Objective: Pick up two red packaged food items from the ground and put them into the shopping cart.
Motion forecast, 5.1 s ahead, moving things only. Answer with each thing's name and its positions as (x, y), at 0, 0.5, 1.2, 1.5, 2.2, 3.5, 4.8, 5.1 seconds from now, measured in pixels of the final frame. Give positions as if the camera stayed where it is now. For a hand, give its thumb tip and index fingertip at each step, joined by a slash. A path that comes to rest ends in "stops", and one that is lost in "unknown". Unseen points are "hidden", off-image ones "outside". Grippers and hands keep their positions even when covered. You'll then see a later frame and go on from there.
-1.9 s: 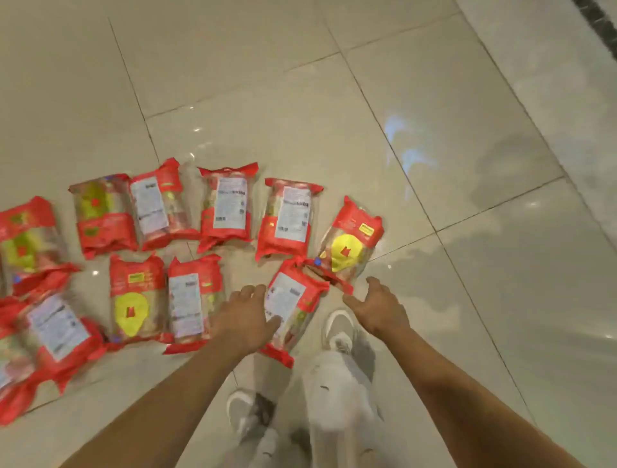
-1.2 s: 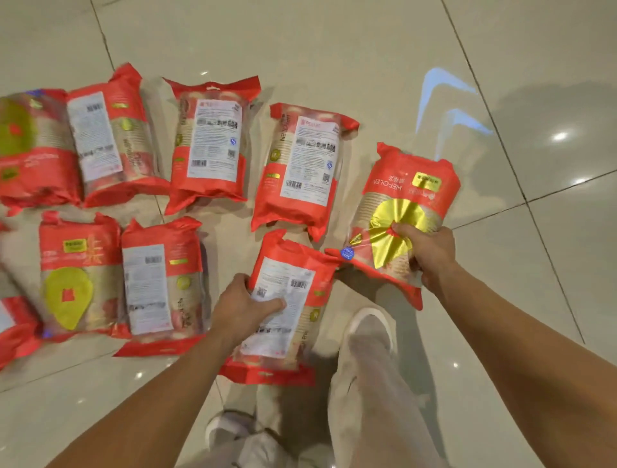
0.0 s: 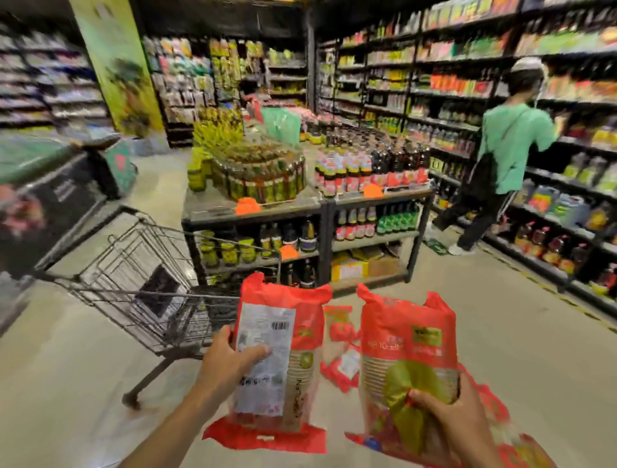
red food packet with white label: (275, 365) (103, 304) (165, 255) (184, 294) (197, 301) stops
red food packet with gold emblem: (408, 378) (217, 291) (212, 260) (224, 292) stops
left hand: (272, 351)/(250, 338) (98, 291)/(83, 294) (161, 245)/(155, 249) (183, 283)/(177, 286) (188, 258)/(195, 249) (426, 416)/(464, 395) outside outside
right hand: (405, 400)/(431, 374) (208, 295)/(235, 284) (205, 258)/(222, 258) (219, 292)/(231, 292) (205, 253)/(221, 252) outside outside outside

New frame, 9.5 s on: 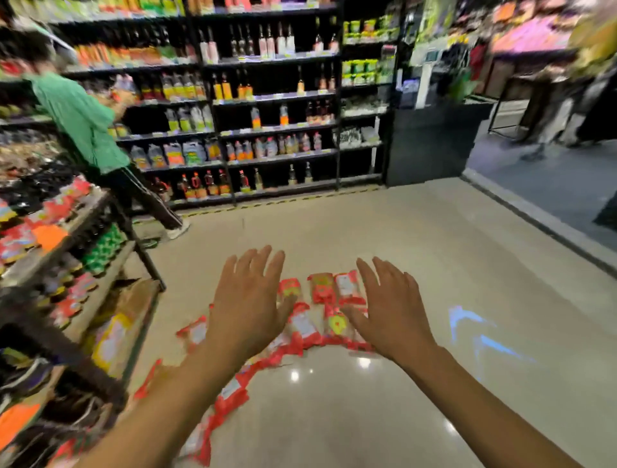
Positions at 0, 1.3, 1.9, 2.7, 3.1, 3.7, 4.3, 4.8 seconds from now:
red food packet with gold emblem: (336, 323) (336, 323) (342, 323) (321, 230) (264, 240) outside outside outside
red food packet with white label: (358, 328) (358, 328) (373, 330) (367, 229) (307, 219) (152, 383) (63, 466) outside
left hand: (293, 295)/(276, 261) (351, 262)/(344, 254) (351, 314)/(339, 317) (330, 226)/(317, 221) (286, 229)/(257, 234) outside outside outside
right hand: (342, 302)/(361, 270) (374, 272)/(382, 268) (370, 320)/(377, 323) (368, 221)/(374, 216) (312, 212)/(312, 199) (159, 383)/(147, 358) outside/(53, 437) outside/(88, 451)

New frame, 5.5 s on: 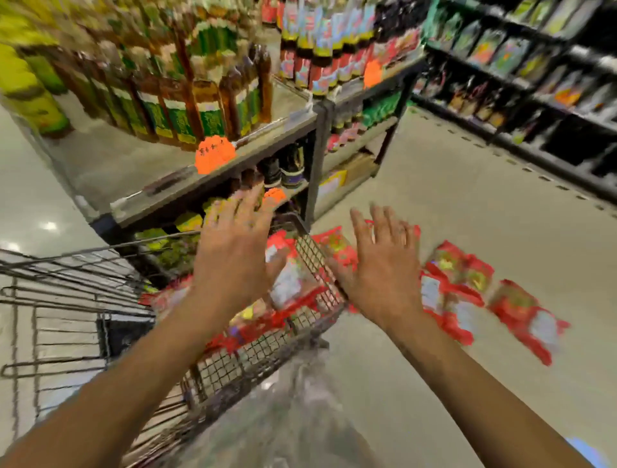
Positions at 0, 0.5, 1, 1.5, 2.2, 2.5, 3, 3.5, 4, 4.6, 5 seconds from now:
red food packet with gold emblem: (514, 305) (514, 305) (514, 305) (514, 305) (514, 305) (516, 321) (532, 309) outside outside outside (186, 371)
red food packet with white label: (543, 331) (543, 331) (543, 331) (543, 331) (543, 331) (554, 353) (579, 336) outside outside (430, 311) (284, 276)
left hand: (289, 250)/(268, 199) outside outside outside (579, 316)/(569, 301) (540, 325)/(517, 315) (561, 315)/(549, 303) outside outside outside (223, 395)/(165, 408)
right hand: (328, 252)/(356, 218) outside outside outside (614, 346)/outside (566, 355)/(570, 359) (595, 340)/(605, 341) outside outside (500, 362)/(479, 313) (306, 294)/(307, 270)

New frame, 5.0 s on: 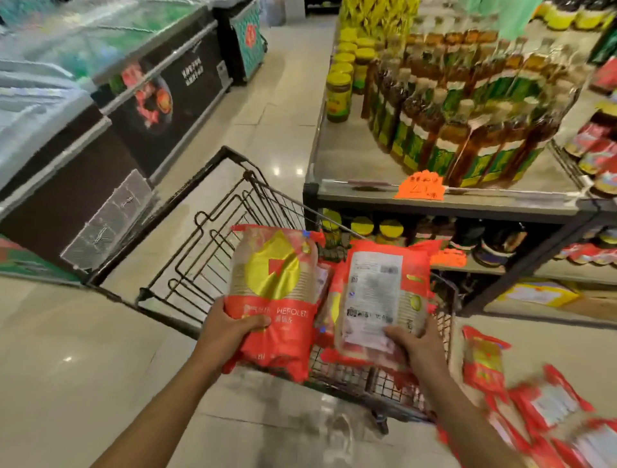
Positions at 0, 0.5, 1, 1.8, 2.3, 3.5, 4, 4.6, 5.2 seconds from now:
red food packet with gold emblem: (274, 297) (300, 273) (295, 259) hidden hidden hidden hidden outside hidden
red food packet with white label: (383, 304) (356, 293) (349, 294) stops
red food packet with white label: outside outside outside outside outside outside outside outside (354, 450)
left hand: (275, 321)/(249, 298) (296, 278)/(285, 280) (294, 263)/(290, 253) outside unknown
right hand: (385, 329)/(403, 314) (348, 298)/(359, 294) (346, 269)/(371, 278) unknown

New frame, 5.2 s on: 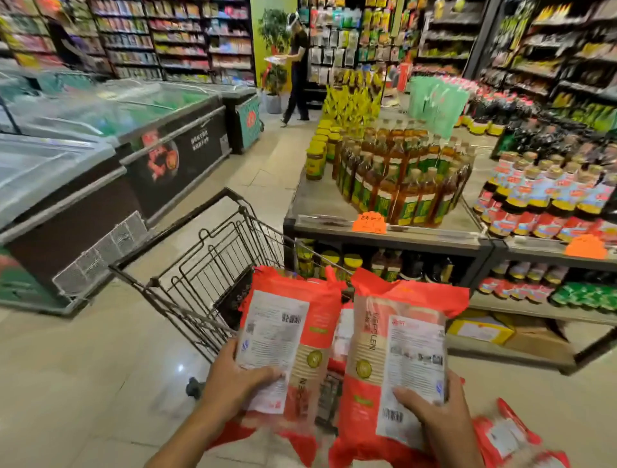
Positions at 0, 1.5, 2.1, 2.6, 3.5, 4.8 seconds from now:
red food packet with white label: (285, 352) (266, 256) (208, 232) hidden hidden hidden
red food packet with white label: (400, 371) (322, 264) (259, 241) hidden hidden hidden
left hand: (280, 377)/(262, 345) (275, 252)/(273, 241) (292, 284)/(324, 256) outside outside outside
right hand: (390, 397)/(421, 370) (314, 268)/(332, 268) (302, 335)/(360, 342) outside outside outside

